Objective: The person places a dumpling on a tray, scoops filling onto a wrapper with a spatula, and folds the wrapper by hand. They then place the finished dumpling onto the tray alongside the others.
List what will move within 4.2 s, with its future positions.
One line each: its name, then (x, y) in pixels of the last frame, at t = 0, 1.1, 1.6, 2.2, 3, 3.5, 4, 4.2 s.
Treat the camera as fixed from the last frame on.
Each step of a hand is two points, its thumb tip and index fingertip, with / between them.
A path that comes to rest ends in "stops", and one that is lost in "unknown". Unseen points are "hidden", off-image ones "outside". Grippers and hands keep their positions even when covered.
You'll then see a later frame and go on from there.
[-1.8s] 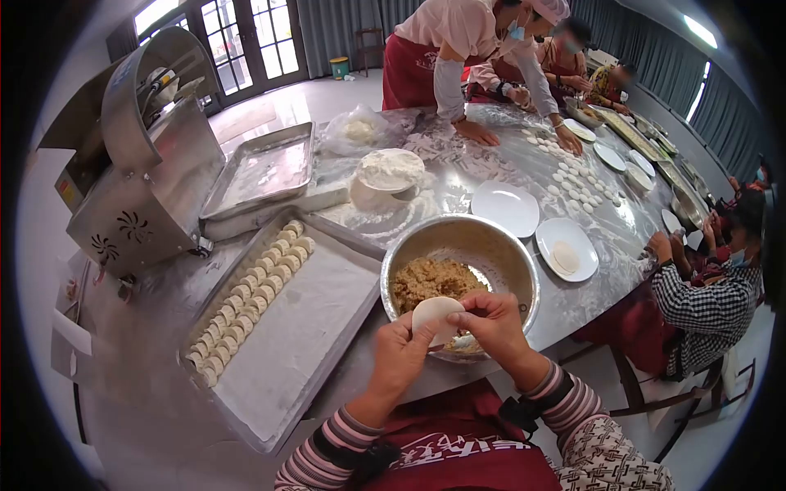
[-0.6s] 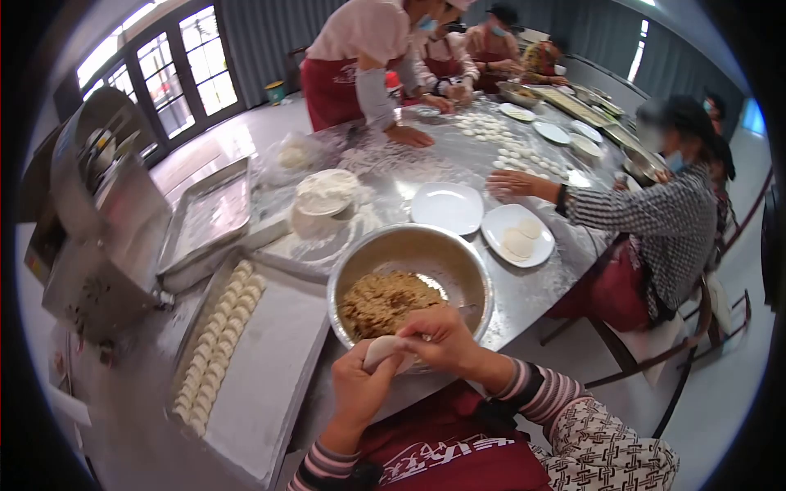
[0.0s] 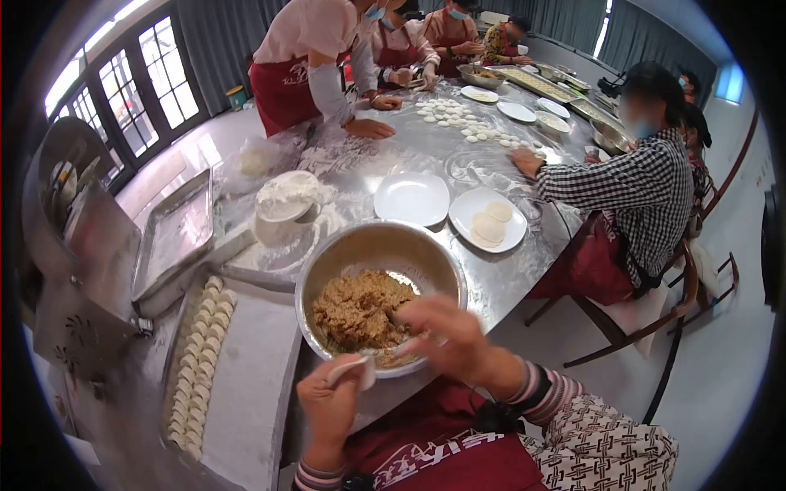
white dumpling wrapper / dumpling: (354, 371) (331, 401) (333, 402) (324, 404) (326, 364) (341, 347) (336, 348) (316, 356)
flat metal spatula: hidden (392, 340) (390, 336) (387, 332) (371, 316) (367, 361) (353, 369) (369, 350)
left hand: (356, 370)/(358, 358) (333, 387)/(338, 381) (332, 387)/(339, 381) (319, 390)/(330, 383) (285, 352)/(320, 338) (302, 340)/(333, 320) (294, 343)/(328, 322) (279, 353)/(316, 333)
right hand: (407, 342)/(405, 315) (411, 337)/(411, 334) (408, 335)/(405, 331) (398, 323)/(398, 322) (400, 302)/(391, 302) (408, 391)/(402, 385) (395, 399)/(387, 391) (407, 374)/(401, 369)

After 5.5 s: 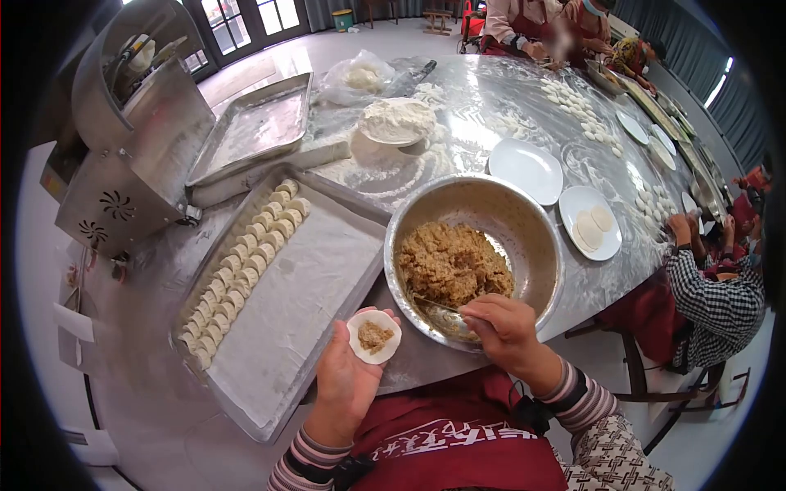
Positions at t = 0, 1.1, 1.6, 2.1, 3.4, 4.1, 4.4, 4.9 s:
white dumpling wrapper / dumpling: (373, 336) (415, 327) (424, 335) (422, 335) (415, 326) (445, 344) stops
flat metal spatula: (445, 307) (465, 328) (472, 317) (478, 306) (496, 303) (525, 302) stops
left hand: (333, 318)/(375, 310) (368, 301)/(421, 294) (382, 303)/(436, 305) (385, 304)/(440, 307) (370, 297)/(426, 293) (400, 308)/(459, 309) (450, 353)/(462, 325) (445, 357)/(434, 313)
right hand: (468, 320)/(466, 311) (518, 328)/(506, 321) (524, 302)/(515, 301) (521, 284)/(513, 285) (542, 288)/(533, 287) (495, 348)/(503, 332) (454, 358)/(457, 348) (453, 357)/(452, 337)

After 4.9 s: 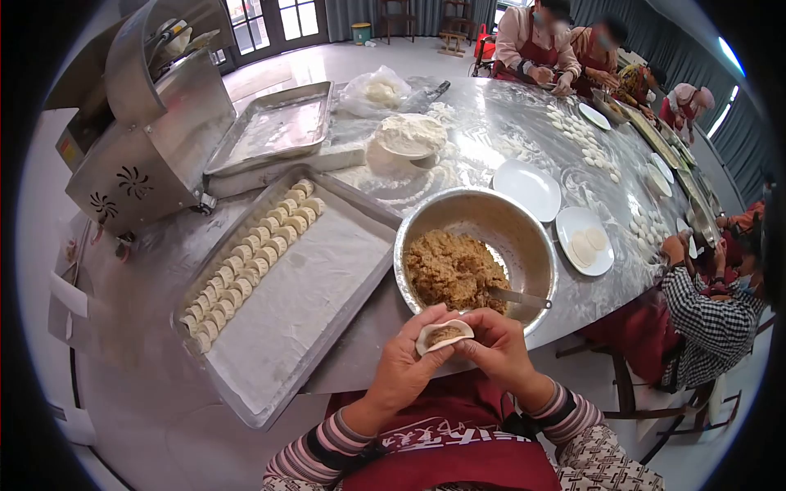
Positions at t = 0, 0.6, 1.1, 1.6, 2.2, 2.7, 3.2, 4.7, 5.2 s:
left hand: (448, 344)/(439, 304) (448, 341)/(443, 321) (448, 344)/(443, 321) (450, 349)/(452, 328) (446, 342)/(446, 322) (447, 341)/(443, 316) (448, 342)/(450, 318) (442, 345)/(447, 309) (449, 354)/(446, 311)

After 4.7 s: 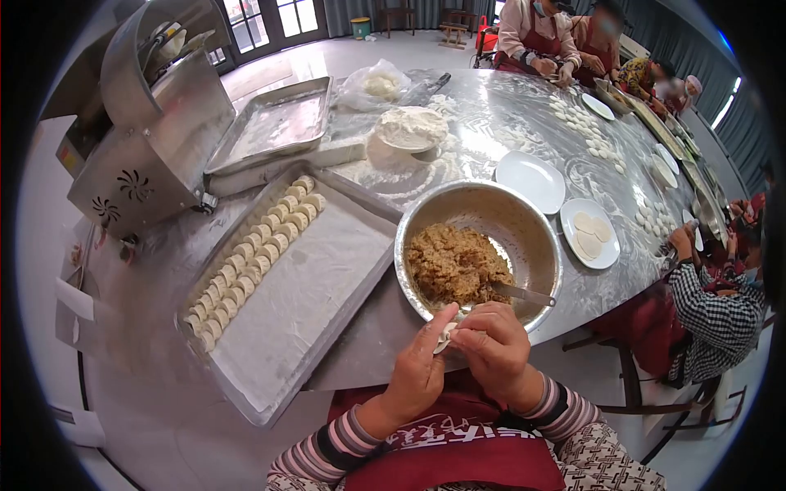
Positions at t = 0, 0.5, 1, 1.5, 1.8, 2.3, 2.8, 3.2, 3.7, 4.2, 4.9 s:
white dumpling wrapper / dumpling: (446, 335) (445, 329) (446, 340) (441, 333) (444, 340) (434, 341) (423, 342) (414, 342) (419, 335) (424, 331) (432, 318)
left hand: (443, 342)/(447, 306) (450, 351)/(446, 307) (448, 350)/(447, 306) (444, 345)/(427, 301) (446, 353)/(453, 327) (442, 356)/(447, 333) (434, 352)/(432, 319) (438, 346)/(431, 316) (445, 339)/(437, 312) (447, 334)/(442, 304) (448, 322)/(444, 296)
right hand: (457, 338)/(462, 329) (454, 339)/(462, 329) (450, 345)/(456, 337) (443, 341)/(448, 336) (433, 350)/(425, 315) (420, 356)/(417, 352) (421, 353)/(406, 346) (420, 350)/(410, 332) (427, 345)/(423, 329) (431, 338)/(430, 316) (445, 316)/(446, 300)

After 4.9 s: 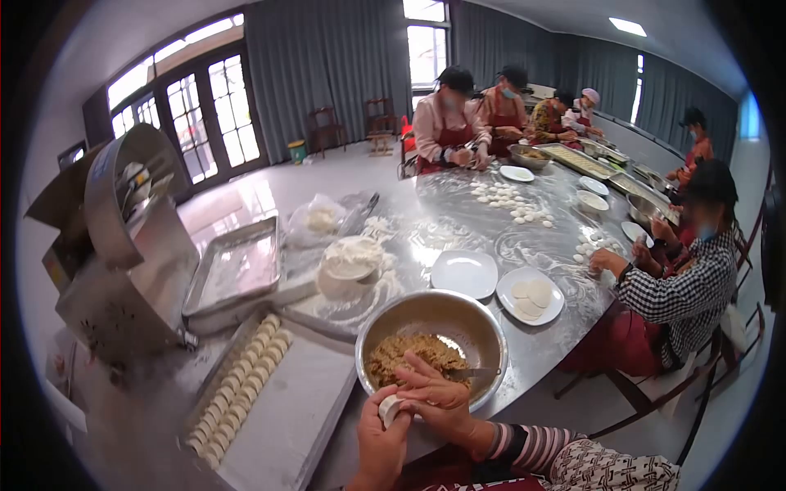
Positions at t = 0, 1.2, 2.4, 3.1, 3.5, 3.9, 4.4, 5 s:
white dumpling wrapper / dumpling: (392, 409) (399, 423) hidden hidden hidden (378, 434) (368, 438) (363, 439)
left hand: (404, 408)/(397, 391) (378, 408)/(408, 396) (375, 405)/(419, 402) (367, 403)/(411, 399) (362, 408)/(408, 403) (350, 417)/(396, 410) (341, 424)/(379, 412) (338, 426)/(363, 411)
right hand: (402, 405)/(398, 393) (411, 425)/(399, 410) (405, 441)/(397, 435) (404, 447)/(394, 444) (397, 451)/(377, 441) (390, 442)/(374, 433) (381, 439)/(368, 427) (372, 430)/(371, 421)

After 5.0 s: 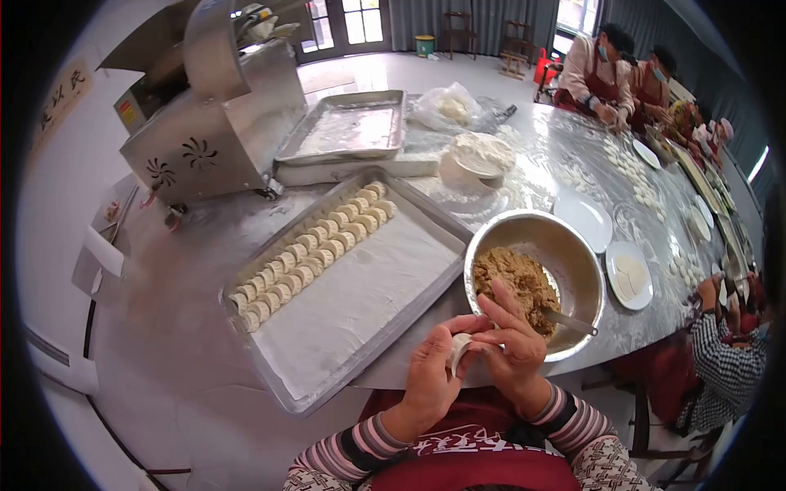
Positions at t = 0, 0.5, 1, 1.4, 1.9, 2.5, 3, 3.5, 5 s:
white dumpling wrapper / dumpling: (459, 351) (363, 361) (360, 313) (437, 197) (456, 186) (425, 239) (365, 261) (354, 285) (354, 285)
left hand: (439, 327)/(469, 318) (332, 319)/(388, 314) (309, 318)/(339, 314) (355, 317)/(359, 301) (340, 224)/(345, 213) (358, 319)/(360, 302) (303, 366)/(315, 336) (304, 358)/(318, 318) unknown
right hand: (470, 344)/(477, 334) (384, 366)/(358, 341) (368, 322)/(360, 304) (433, 202)/(432, 197) (453, 190)/(451, 187) (422, 243)/(423, 241) (355, 267)/(364, 261) (347, 266)/(354, 254) (361, 227)/(359, 227)

